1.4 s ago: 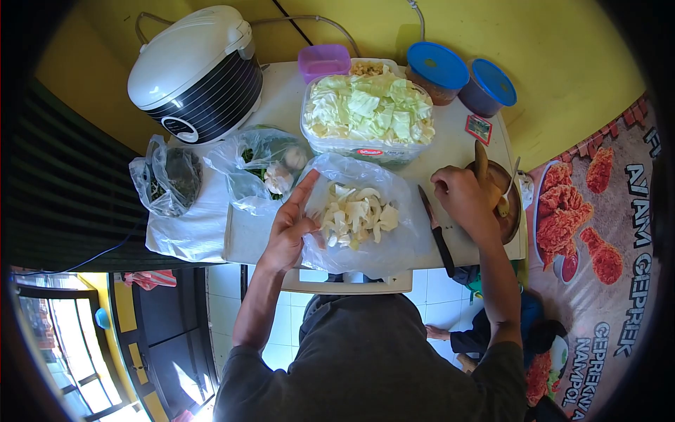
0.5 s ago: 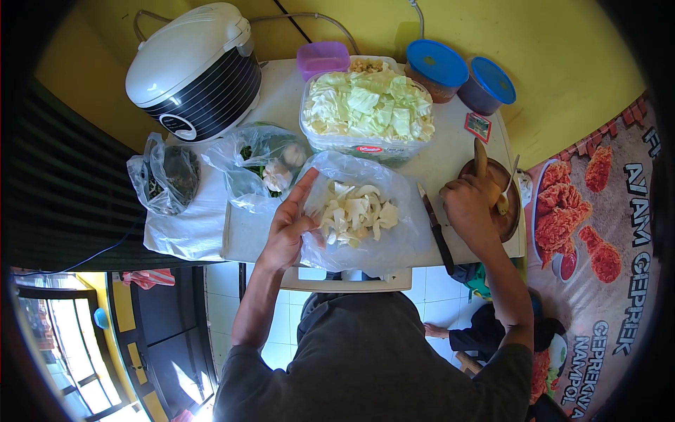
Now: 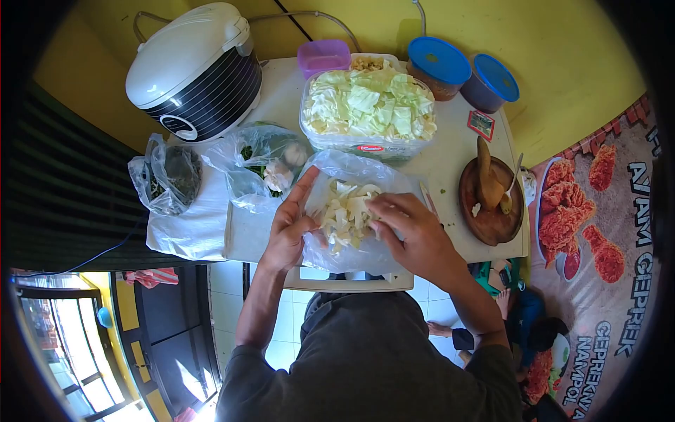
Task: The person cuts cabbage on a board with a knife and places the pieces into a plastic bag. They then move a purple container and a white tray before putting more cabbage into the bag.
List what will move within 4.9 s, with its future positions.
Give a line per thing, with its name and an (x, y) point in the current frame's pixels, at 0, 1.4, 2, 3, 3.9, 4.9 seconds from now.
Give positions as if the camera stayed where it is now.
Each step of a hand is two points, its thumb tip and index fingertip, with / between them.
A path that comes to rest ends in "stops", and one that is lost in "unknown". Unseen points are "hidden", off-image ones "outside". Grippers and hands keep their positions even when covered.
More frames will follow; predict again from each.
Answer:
purple plastic container: (324, 58) (324, 58) (324, 58) (324, 58) (324, 58) (277, 36)
left hand: (315, 227)/(316, 169) (293, 223)/(274, 168) (302, 236)/(292, 195) (285, 193)/(296, 172) (294, 84)/(294, 63) (251, 86)/(248, 75)
right hand: (376, 227)/(373, 205) (483, 212)/(481, 207) (385, 206)/(384, 195) (405, 164)/(391, 174) (437, 127)/(420, 121) (421, 116)/(403, 109)

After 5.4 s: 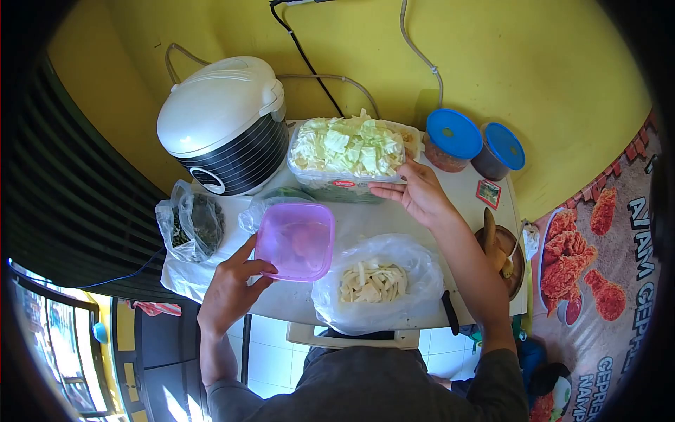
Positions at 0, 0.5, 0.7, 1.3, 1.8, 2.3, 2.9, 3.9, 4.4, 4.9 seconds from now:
purple plastic container: (295, 242) (303, 241) (321, 227) (355, 197) (356, 197) (356, 197) (356, 197) (353, 185) stops
large clear tub of cabbage: (347, 157) (331, 137) (332, 135) (332, 135) (332, 135) (332, 132) (337, 123) stops
white foam tray of food: (406, 139) (406, 139) (406, 139) (402, 137) (402, 140) (404, 170) (408, 172) (405, 190) stops
small pinkish garlic piece: hidden hidden hidden hidden hidden (399, 188) (399, 188) (399, 188) (413, 194) (456, 202)
left hand: (274, 280)/(270, 272) (281, 279)/(279, 269) (295, 266)/(294, 257) (339, 224)/(333, 217) (346, 200)/(310, 167) (320, 148)/(303, 152) (321, 132)/(318, 145) (332, 178)/(317, 159) (350, 216)/(344, 191) (352, 234)/(346, 208)
right hand: (397, 164)/(382, 161) (378, 140)/(365, 138) (379, 135)/(369, 134) (410, 167)/(408, 154) (406, 166)/(405, 160) (422, 174)/(428, 173) (429, 186)/(425, 180) (413, 196)/(420, 185) (398, 202)/(404, 181) (450, 213)/(456, 201)

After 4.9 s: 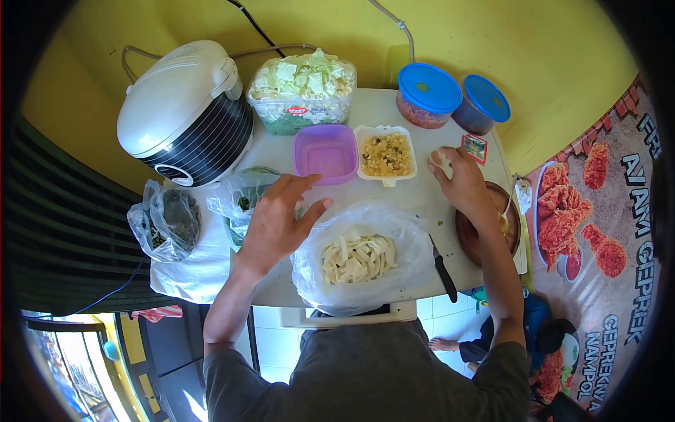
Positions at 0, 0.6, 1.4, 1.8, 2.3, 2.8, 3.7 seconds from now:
clear plastic bag of cut cabbage: (361, 258) (361, 262) (318, 266) (323, 253) (425, 223) (437, 227) (440, 221)
black-handled knife: (440, 266) (431, 252) (398, 228) (372, 239) (477, 236) (465, 242) (385, 252)
white cutting board: (277, 283) (277, 283) (277, 283) (277, 283) (277, 283) (277, 283) (336, 261)
left hand: (326, 207)/(317, 180) (333, 273)/(304, 230) (283, 278)/(248, 242) (290, 249)/(283, 209) (413, 172)/(428, 148) (415, 235)/(409, 184) (365, 293)/(343, 242)
right hand: (435, 173)/(441, 159) (425, 267)/(429, 245) (403, 240)/(405, 229) (354, 244)/(360, 233) (449, 247)/(451, 242) (445, 252)/(454, 227) (396, 286)/(383, 262)

